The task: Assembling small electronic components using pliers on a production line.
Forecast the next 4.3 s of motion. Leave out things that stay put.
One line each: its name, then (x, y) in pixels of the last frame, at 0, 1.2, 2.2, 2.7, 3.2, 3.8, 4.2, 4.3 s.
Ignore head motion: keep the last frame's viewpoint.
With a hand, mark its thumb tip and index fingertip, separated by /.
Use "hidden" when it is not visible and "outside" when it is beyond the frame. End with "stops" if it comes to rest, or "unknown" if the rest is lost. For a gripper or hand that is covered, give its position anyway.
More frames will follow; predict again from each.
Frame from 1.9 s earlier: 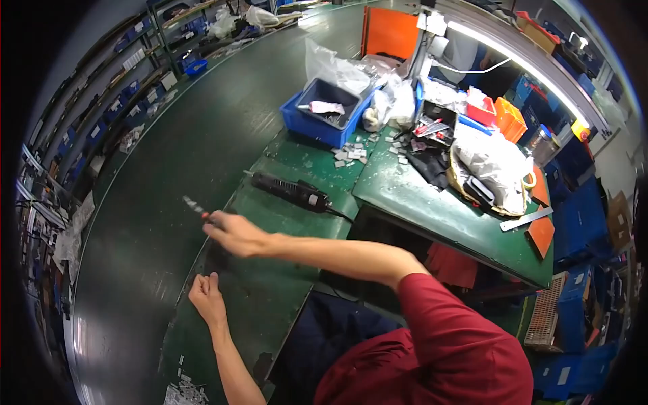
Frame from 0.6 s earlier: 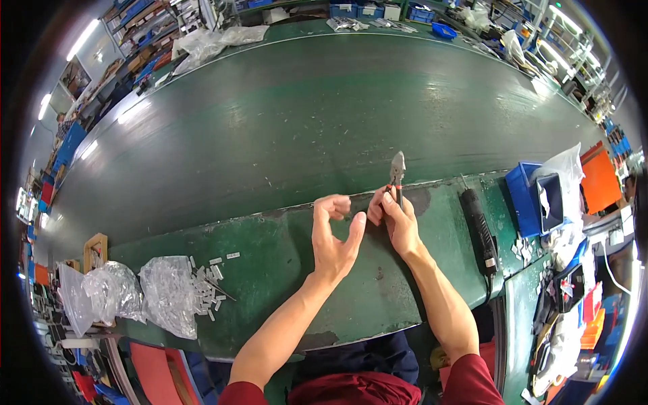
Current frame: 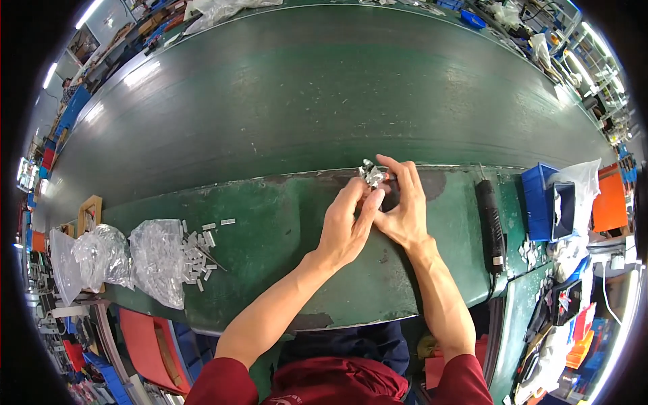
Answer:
black-handled cutting pliers: (377, 180) (361, 186) (337, 171) (325, 155) (333, 153) (350, 174) (343, 196) (340, 199)
left hand: (377, 197)/(377, 185) (342, 172)/(344, 163) (331, 134)/(334, 129) (316, 123)/(323, 119) (320, 108)/(328, 103) (331, 176)/(331, 170) (322, 189)/(322, 176) (320, 191)/(322, 178)
right hand: (361, 198)/(379, 159) (366, 204)/(366, 179) (348, 176)/(344, 165) (343, 164)/(339, 157) (343, 167)/(339, 158) (358, 189)/(354, 176) (346, 216)/(346, 196) (344, 219)/(344, 197)

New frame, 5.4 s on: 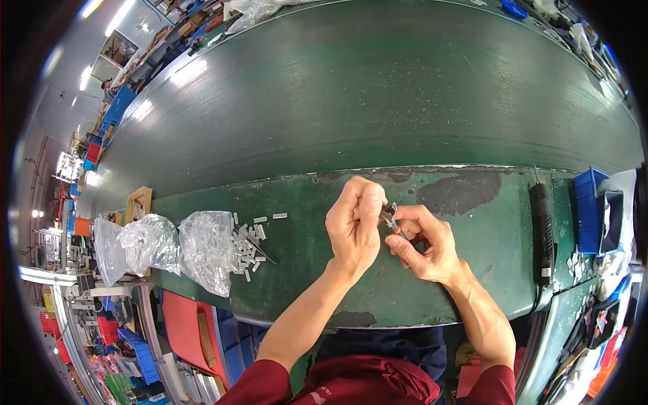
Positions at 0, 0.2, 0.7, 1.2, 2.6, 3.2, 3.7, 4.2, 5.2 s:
black-handled cutting pliers: (391, 222) (393, 210) (412, 197) (438, 180) (400, 184) (402, 188) (441, 233) (447, 256) (451, 266)
metal tweezers: (262, 252) (262, 252) (262, 252) (262, 252) hidden hidden (279, 240) (480, 242) (478, 237)
left hand: (365, 193)/(374, 201) (361, 190)/(383, 197) (393, 187)/(398, 180) (432, 202)/(443, 194) (383, 169)/(418, 180) (383, 172)/(420, 181) (432, 219)/(454, 241) (444, 241)/(458, 265) (439, 249)/(447, 272)
right hand: (387, 239)/(390, 214) (394, 230)/(394, 210) (412, 213)/(411, 190) (444, 181)/(442, 171) (273, 228)/(268, 214) (272, 225)/(260, 205) (318, 255)/(297, 229) (476, 249)/(477, 234) (478, 247)/(477, 234)

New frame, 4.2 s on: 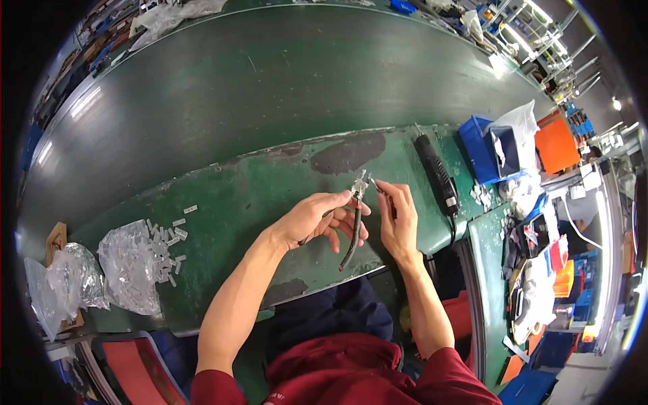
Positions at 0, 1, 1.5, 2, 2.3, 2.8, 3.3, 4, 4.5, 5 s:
black-handled cutting pliers: (352, 206) (359, 214) (357, 218) (357, 218) (357, 223) (349, 221) (362, 235) (313, 150) (289, 146) (282, 154)
metal tweezers: (380, 189) (376, 185) (373, 191) (371, 192) (366, 195) (351, 197) (352, 165) (353, 124) (340, 137) (315, 158)
left hand: (345, 190)/(365, 212) (343, 200)/(357, 222) (341, 203)/(354, 230) (341, 203)/(357, 230) (342, 209)/(354, 238) (329, 203)/(347, 232) (350, 220)/(363, 244) (290, 146)/(322, 156) (269, 144)/(299, 138) (247, 143)/(290, 141)
right hand: (378, 198)/(375, 184) (379, 194)/(375, 184) (372, 201)/(369, 188) (369, 202)/(366, 189) (367, 204)/(364, 193) (358, 204)/(352, 194) (363, 163)/(363, 160) (349, 128)/(345, 130) (327, 145)/(320, 151) (308, 167)/(305, 166)

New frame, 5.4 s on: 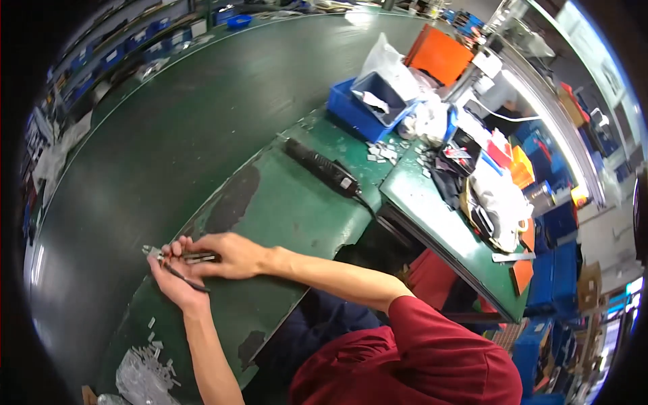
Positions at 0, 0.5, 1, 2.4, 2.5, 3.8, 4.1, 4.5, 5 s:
black-handled cutting pliers: (174, 263) (215, 256) (352, 211) hidden hidden hidden hidden hidden hidden
metal tweezers: (197, 257) (240, 267) hidden hidden hidden (180, 228) (183, 234) (188, 220) (188, 215)
left hand: (147, 253)/(166, 253) (196, 245)/(213, 224) (240, 250)/(251, 239) (239, 255)/(237, 247) (229, 252)/(226, 245) (185, 251)/(182, 247) (189, 250)/(186, 245) (200, 243)/(193, 237) (206, 241)/(201, 235)
right hand: (198, 275)/(192, 251) (246, 292)/(233, 252) (373, 247)/(368, 230) (348, 205)/(344, 196) (324, 205)/(317, 197) (183, 232)/(177, 223) (184, 237)/(179, 230) (189, 227)/(186, 217) (186, 218)/(189, 216)

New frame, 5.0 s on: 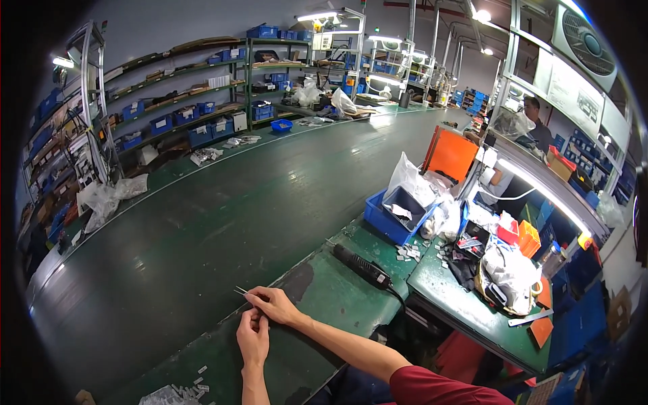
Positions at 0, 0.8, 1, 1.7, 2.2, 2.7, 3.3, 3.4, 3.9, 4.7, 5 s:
metal tweezers: (247, 295) (233, 305) (230, 308) (226, 313) (237, 310) (240, 304) (265, 275) (257, 278) (262, 277) stops
left hand: (262, 317)/(257, 312) (249, 318)/(248, 313) (242, 319)/(238, 313) (226, 318)/(229, 317) (220, 317)/(228, 321) (231, 315)/(240, 316) unknown
right hand: (247, 297)/(247, 296) (235, 302)/(240, 307) (238, 307)/(234, 306) (238, 315)/(226, 308) (238, 309)/(235, 306) (240, 301)/(236, 300) (255, 281)/(254, 280) stops

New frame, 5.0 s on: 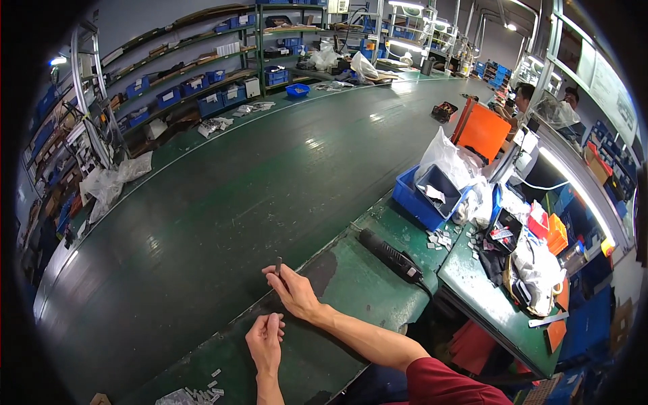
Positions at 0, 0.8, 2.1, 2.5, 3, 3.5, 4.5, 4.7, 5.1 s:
metal tweezers: (278, 266) (273, 270) (262, 276) (263, 275) (274, 261) stops
left hand: (271, 316)/(279, 317) (265, 316)/(272, 317) (238, 384)/(246, 387) (238, 401)/outside outside/(189, 401) (231, 397)/(193, 391) (213, 399)/(192, 391) outside/(188, 397) outside
right hand: (268, 278)/(266, 271) (266, 278)/(267, 273) (260, 289)/(263, 286) (260, 288)/(265, 287) (267, 281)/(271, 281) stops

